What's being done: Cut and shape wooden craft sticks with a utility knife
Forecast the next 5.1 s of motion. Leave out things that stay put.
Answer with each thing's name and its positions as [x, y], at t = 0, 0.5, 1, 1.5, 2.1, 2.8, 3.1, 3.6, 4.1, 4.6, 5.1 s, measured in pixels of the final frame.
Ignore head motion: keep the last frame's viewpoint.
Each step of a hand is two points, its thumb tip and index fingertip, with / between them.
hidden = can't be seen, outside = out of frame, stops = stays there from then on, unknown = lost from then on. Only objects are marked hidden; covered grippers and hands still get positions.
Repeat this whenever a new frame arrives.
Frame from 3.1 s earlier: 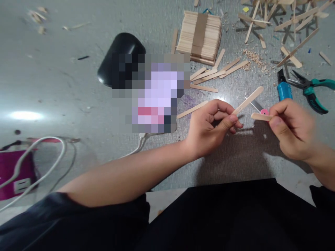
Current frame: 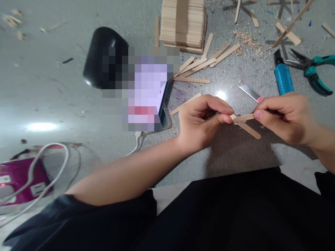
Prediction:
wooden craft stick: [244, 125] [240, 118] [235, 108] [238, 106] [242, 104] [240, 98] stops
wooden craft stick: [249, 117] [250, 121] [247, 110] [255, 96] [272, 77] [252, 99] [246, 110] [249, 105] [246, 110] [249, 106] [248, 107]
left hand: [242, 120]/[229, 119] [239, 113]/[224, 114] [236, 106]/[225, 106] [238, 105]/[225, 106] [242, 114]/[237, 116] [241, 112]/[231, 115] [242, 112]/[231, 114] [239, 110]/[229, 113] [241, 112]/[232, 113] [240, 114]/[232, 114] [237, 113]/[233, 113]
right hand: [250, 115]/[262, 129] [253, 117]/[266, 130] [248, 108]/[260, 120] [250, 100]/[263, 111] [276, 81]/[267, 100] [253, 97]/[256, 116] [242, 106]/[252, 124] [248, 100]/[253, 120] [246, 103]/[253, 124] [248, 101]/[253, 121] [249, 101]/[253, 121]

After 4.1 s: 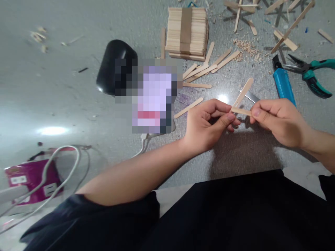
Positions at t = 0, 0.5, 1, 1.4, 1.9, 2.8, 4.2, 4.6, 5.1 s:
wooden craft stick: [239, 100] [239, 99] [240, 100] [238, 99] [238, 105] [243, 105] [248, 113] [247, 121] [253, 123]
wooden craft stick: [246, 112] [248, 108] [248, 110] [245, 114] [250, 104] [249, 110] [246, 117] [251, 120] [251, 124]
left hand: [241, 114]/[232, 116] [241, 117]/[233, 117] [238, 116]/[234, 116] [236, 115]/[231, 115] [238, 117]/[231, 118] [241, 120]/[236, 118] [241, 125]/[234, 123] [242, 128]/[240, 127] [245, 130]/[242, 129]
right hand: [245, 106]/[253, 126] [247, 104]/[253, 123] [248, 104]/[253, 123] [245, 106]/[253, 125] [245, 105]/[252, 120] [249, 109]/[251, 123] [250, 116]/[248, 117] [258, 117]/[251, 119] [255, 123]/[256, 127]

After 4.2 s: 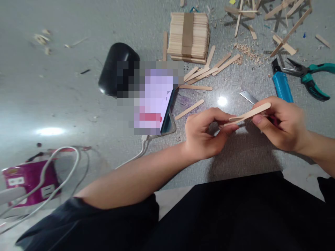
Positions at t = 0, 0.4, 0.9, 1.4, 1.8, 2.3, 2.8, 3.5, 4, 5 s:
wooden craft stick: [248, 115] [247, 123] [253, 125] [252, 123] [243, 112] [239, 114] [241, 115] [241, 118] [260, 151] [258, 189]
wooden craft stick: [246, 119] [252, 122] [251, 126] [247, 124] [239, 112] [240, 112] [241, 113] [238, 117] [256, 151] [256, 189]
wooden craft stick: [189, 109] [189, 109] [189, 109] [189, 109] [189, 109] [189, 109] [189, 109] [189, 109] [189, 109] [243, 140]
left hand: [242, 126]/[234, 125] [242, 129]/[241, 129] [245, 131]/[242, 131] [245, 133]/[243, 126] [239, 120]/[236, 111] [226, 113]/[232, 116] [228, 114]/[233, 115] [224, 112]/[226, 116] [241, 152]/[250, 156] [256, 194]/[250, 193]
right hand: [250, 118]/[248, 119] [258, 119]/[251, 121] [255, 125]/[257, 128] [251, 129]/[256, 123] [250, 118]/[249, 103] [247, 112]/[246, 112] [249, 111]/[246, 115] [264, 99]/[259, 91] [244, 101]/[241, 103] [257, 134]/[253, 138]

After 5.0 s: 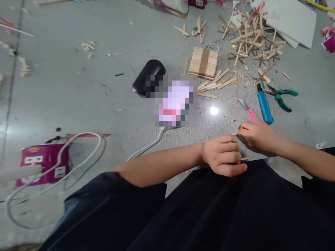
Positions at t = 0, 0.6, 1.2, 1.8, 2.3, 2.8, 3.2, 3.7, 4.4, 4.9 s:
wooden craft stick: [245, 160] [244, 147] [221, 125] [204, 122] [203, 123] stops
wooden craft stick: [244, 160] [243, 148] [221, 125] [204, 122] [203, 123] stops
wooden craft stick: [236, 135] [229, 99] [228, 97] [239, 100] [242, 120] [239, 124] [238, 107] [240, 105] [242, 113] [242, 113]
pink folding knife: [250, 113] [250, 113] [250, 113] [250, 113] [250, 111] [248, 111] [248, 109] [248, 112] [249, 119] [248, 121]
left hand: [243, 166]/[240, 169] [235, 158]/[242, 155] [221, 116]/[223, 109] [211, 107]/[210, 102] [233, 122]/[228, 125] [232, 126]/[231, 129] [231, 116]/[229, 117] [236, 112]/[232, 117] [246, 124]/[240, 135] [244, 121]/[237, 130]
right hand: [245, 134]/[242, 138] [236, 101]/[234, 104] [233, 99]/[230, 100] [238, 104]/[237, 105] [241, 114]/[243, 116] [248, 114]/[246, 113] [247, 109]/[247, 114] [244, 114]/[240, 114] [247, 122]/[243, 123] [247, 127]/[242, 126]

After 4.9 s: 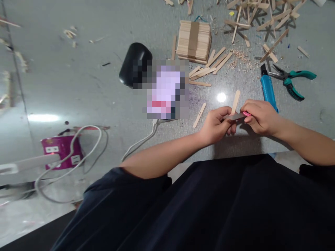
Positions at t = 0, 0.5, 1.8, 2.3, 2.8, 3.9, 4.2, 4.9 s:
wooden craft stick: [234, 107] [235, 107] [225, 100] [226, 101] [229, 99] [225, 98] stops
pink folding knife: [244, 114] [243, 113] [248, 100] [245, 105] [248, 102] [245, 103] stops
left hand: [240, 115]/[234, 124] [239, 116]/[236, 123] [229, 105]/[227, 90] [231, 108]/[227, 98] [233, 117]/[233, 92] [233, 105]/[231, 98] [233, 105]/[232, 99] [234, 107]/[233, 94]
right hand: [244, 121]/[241, 118] [242, 117]/[241, 118] [247, 103]/[246, 103] [246, 106]/[247, 108] [249, 102]/[249, 105] [247, 103]/[246, 104] [246, 103]/[245, 107] [245, 104]/[246, 107]

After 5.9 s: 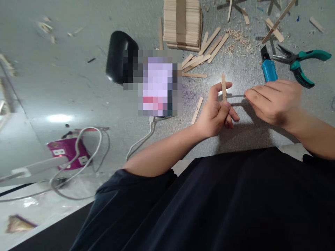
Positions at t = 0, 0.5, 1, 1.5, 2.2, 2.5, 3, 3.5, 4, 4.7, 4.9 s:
wooden craft stick: [224, 92] [222, 88] [224, 90] [217, 89] [235, 100] [233, 103] [233, 104] [235, 105] stops
pink folding knife: [245, 96] [250, 92] [247, 96] [243, 87] stops
blue utility knife: [269, 69] [269, 69] [269, 69] [269, 69] [270, 71] [267, 77] [258, 93] [254, 107] [253, 106] stops
left hand: [232, 101]/[230, 83] [231, 98]/[222, 73] [231, 101]/[228, 74] [223, 99]/[219, 75] [232, 110]/[238, 106] [234, 108]/[234, 104] [239, 115]/[235, 94] [240, 118]/[238, 92] [242, 118]/[237, 92] stops
right hand: [249, 96]/[246, 100] [252, 92]/[251, 96] [247, 96]/[248, 98] [248, 90]/[242, 85] [266, 78]/[268, 62] [259, 79]/[262, 67] [252, 88]/[261, 105] [252, 108]/[259, 114] [251, 107]/[259, 113] [249, 107]/[258, 111] [250, 106]/[259, 109]

